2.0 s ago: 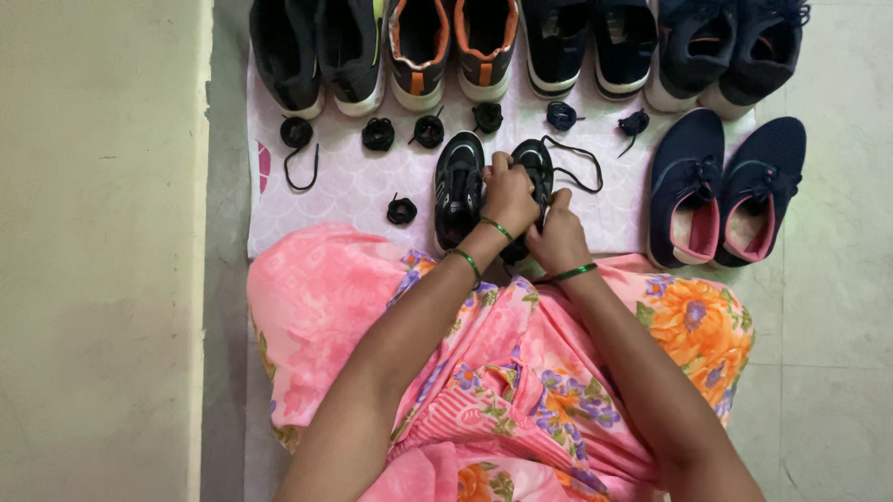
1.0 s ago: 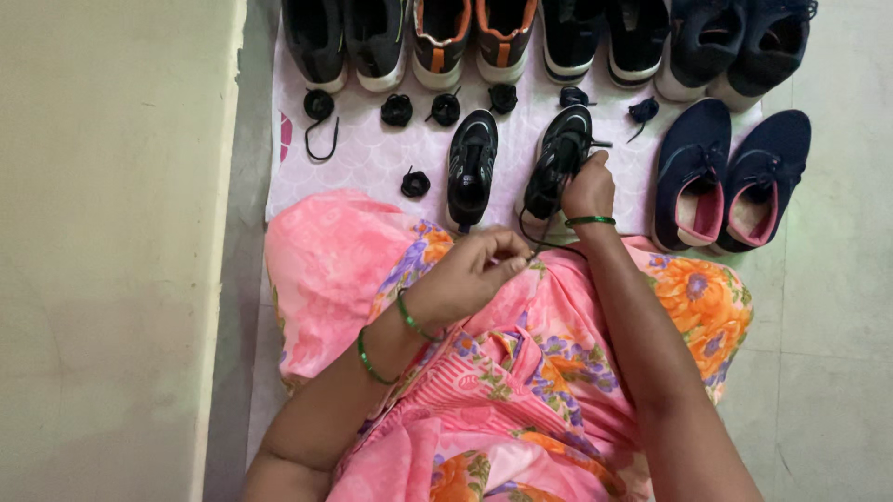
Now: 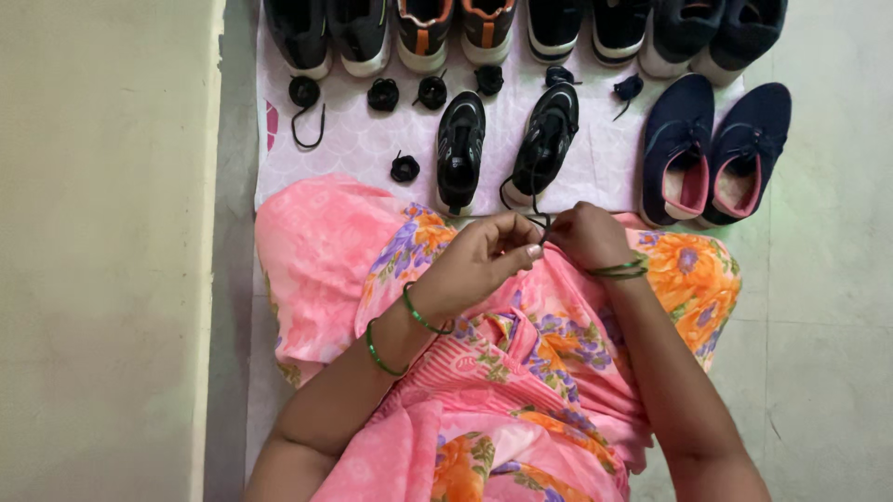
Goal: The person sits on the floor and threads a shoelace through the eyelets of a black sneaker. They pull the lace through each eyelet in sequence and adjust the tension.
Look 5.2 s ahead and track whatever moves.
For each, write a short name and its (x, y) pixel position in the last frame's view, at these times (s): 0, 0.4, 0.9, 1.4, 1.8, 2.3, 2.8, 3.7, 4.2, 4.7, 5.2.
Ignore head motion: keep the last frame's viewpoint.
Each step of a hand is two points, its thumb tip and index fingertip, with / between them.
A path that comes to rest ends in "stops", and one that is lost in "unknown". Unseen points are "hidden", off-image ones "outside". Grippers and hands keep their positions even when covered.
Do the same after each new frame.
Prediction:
small black sneaker: (543, 145) (543, 145) (543, 145) (543, 145) (557, 143) (558, 142) (556, 155) (539, 154) (531, 158) (527, 159) (528, 148)
black shoelace: (534, 206) (527, 206) (529, 214) (532, 172) (540, 181) (564, 258) (553, 250) (603, 195) (621, 160) (620, 146) (579, 134)
left hand: (536, 253)/(538, 247) (517, 232)/(513, 223) (515, 255)/(515, 252) (510, 196)/(511, 179) (522, 222)/(518, 218) (550, 395)/(543, 389) (533, 335)/(529, 333) (539, 173)/(526, 142) (513, 162)/(529, 136) (523, 175)/(534, 167) (528, 245)/(530, 237)
right hand: (545, 238)/(556, 233) (543, 239)/(553, 236) (514, 273)/(522, 264) (522, 216)/(531, 183) (523, 178)/(541, 144) (516, 164)/(547, 129) (536, 188)/(547, 166) (612, 175)/(605, 167) (676, 151)/(670, 142) (714, 114)/(717, 113) (608, 125)/(605, 114)

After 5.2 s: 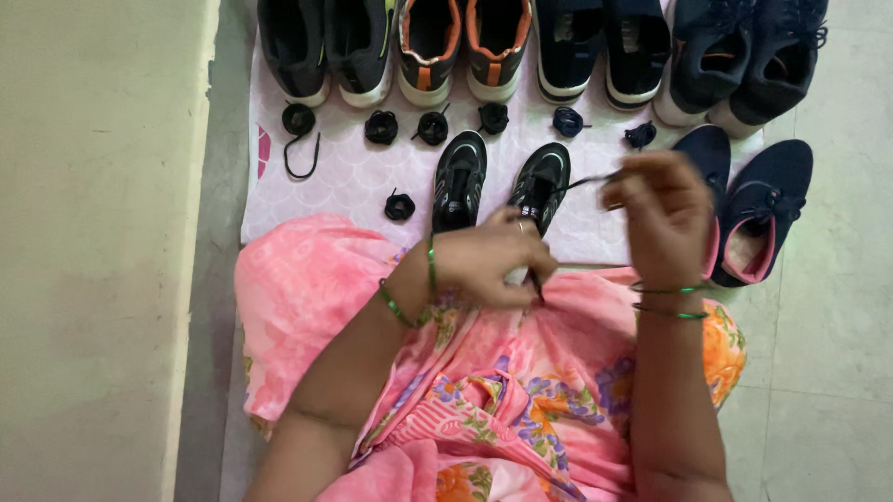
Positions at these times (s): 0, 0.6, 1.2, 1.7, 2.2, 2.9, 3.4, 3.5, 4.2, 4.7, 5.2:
black shoelace: (593, 188) (504, 246) (529, 193) (583, 187) (665, 193) (606, 189) (548, 179) stops
left hand: (525, 302)/(530, 291) (531, 188)/(527, 193) (529, 193)/(530, 156) (528, 191)/(540, 167) (531, 194)/(530, 151) (594, 190)/(583, 191) (554, 172)/(555, 165) (553, 174)/(551, 171) (544, 188)/(543, 189) (546, 188)/(543, 189) (549, 192)/(547, 183)
right hand: (626, 182)/(624, 169) (581, 192)/(575, 186) (533, 198)/(540, 196) (621, 172)/(601, 177) (890, 247)/(844, 258) (632, 208)/(653, 191) (549, 197)/(564, 192) (555, 198)/(561, 193) (564, 197)/(561, 190) (561, 197)/(559, 189) (563, 184)/(559, 184)

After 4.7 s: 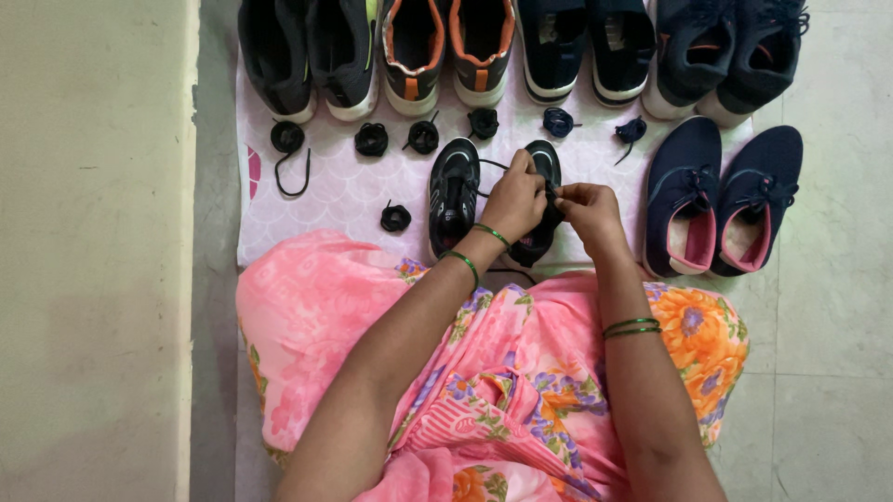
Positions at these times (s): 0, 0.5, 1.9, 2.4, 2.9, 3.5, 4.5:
black shoelace: (541, 188) (544, 190) (666, 191) (669, 205) (618, 213) (586, 227) (578, 210)
left hand: (542, 195)/(539, 196) (545, 198)/(543, 190) (522, 203)/(510, 148) (524, 196)/(516, 155) (528, 191)/(524, 173) (523, 226)/(521, 214) (517, 190)/(516, 174)
right hand: (557, 202)/(555, 194) (558, 189)/(554, 189) outside/(891, 224) outside (772, 182)/(771, 166) (621, 196)/(622, 186) (547, 220)/(552, 208)

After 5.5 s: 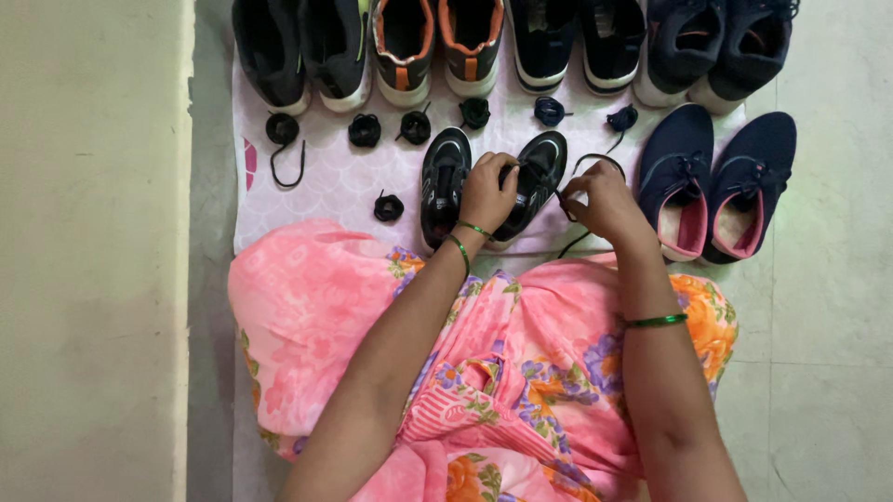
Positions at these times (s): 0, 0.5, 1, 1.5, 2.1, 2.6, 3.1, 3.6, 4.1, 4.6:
black shoelace: (575, 202) (609, 182) (595, 188) (574, 175) (574, 175) (574, 174) (570, 173) (575, 168) (569, 163) (578, 178)
left hand: (516, 169)/(515, 164) (511, 163)/(512, 163) (512, 164)/(511, 161) (510, 163)/(510, 161) (512, 164)/(511, 162) (515, 165)/(516, 162) (515, 158)/(513, 160) (530, 198)/(515, 142) (509, 192)/(510, 146) (508, 191)/(509, 149)
right hand: (569, 205)/(568, 192) (829, 160)/(803, 160) (798, 148)/(789, 154) (538, 169)/(532, 158) (528, 171)/(534, 164) (523, 173)/(530, 167) (532, 167)/(537, 157) (533, 166)/(532, 158) (604, 115)/(605, 113) (742, 178)/(727, 189)

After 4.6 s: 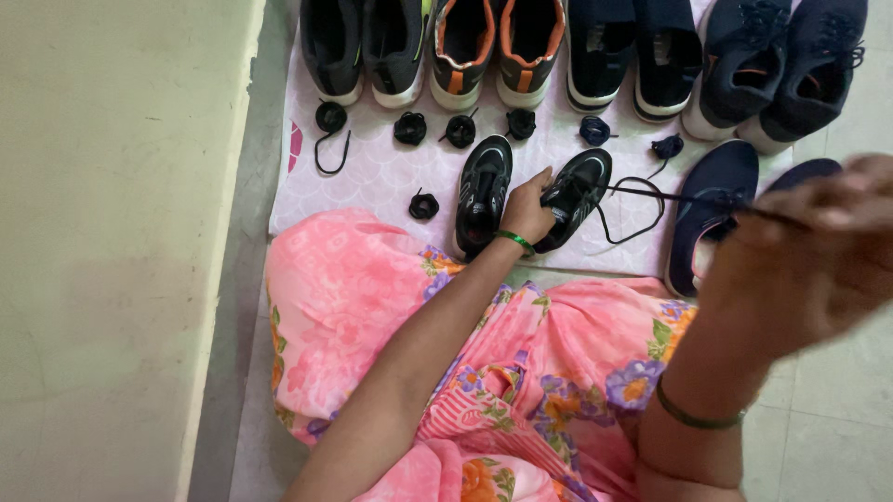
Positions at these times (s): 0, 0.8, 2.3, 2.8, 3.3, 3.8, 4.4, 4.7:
black shoelace: (642, 197) (604, 207) (597, 207) (597, 188) (596, 189) (591, 193) (593, 186) (590, 193)
left hand: (544, 207)/(549, 167) (566, 191)/(573, 172) (542, 184)/(541, 177) (568, 181)/(574, 176) (567, 190)/(564, 182) (568, 189)/(568, 183) (550, 189)/(557, 177) (553, 191)/(552, 188)
right hand: (815, 211)/(795, 222) (537, 272)/(516, 228) (611, 219)/(609, 225) (584, 191)/(583, 182) (584, 192)/(586, 186) (572, 196)/(582, 194) (590, 191)/(601, 176) (589, 196)/(607, 182)

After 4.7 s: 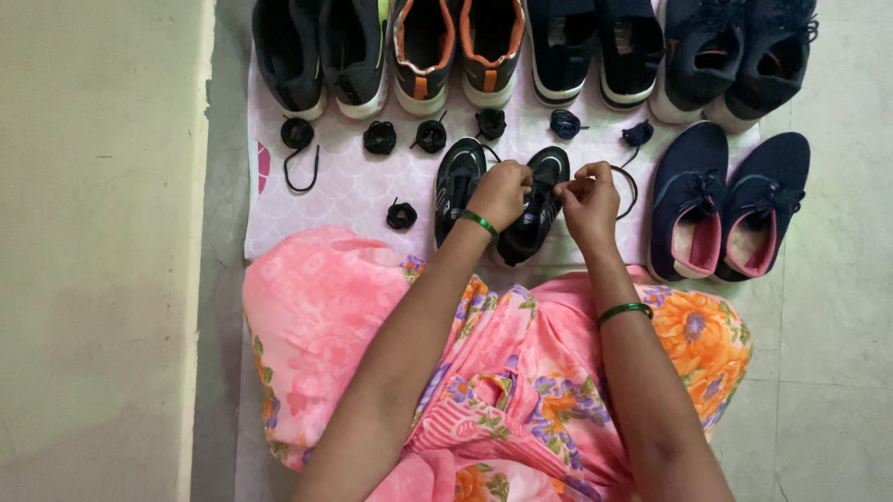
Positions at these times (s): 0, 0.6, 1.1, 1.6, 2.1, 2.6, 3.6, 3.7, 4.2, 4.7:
black shoelace: (565, 187) (568, 188) (572, 194) (569, 181) (602, 177) (632, 182) (534, 181) (533, 181) (532, 176) (530, 172)
right hand: (565, 190)/(581, 174) (562, 186)/(577, 178) (571, 197)/(576, 203) (564, 190)/(563, 188) (735, 145)/(702, 162) (866, 171)/(846, 164) (541, 189)/(540, 179) (541, 189)/(541, 179) (543, 187)/(542, 179) (533, 185)/(533, 168)

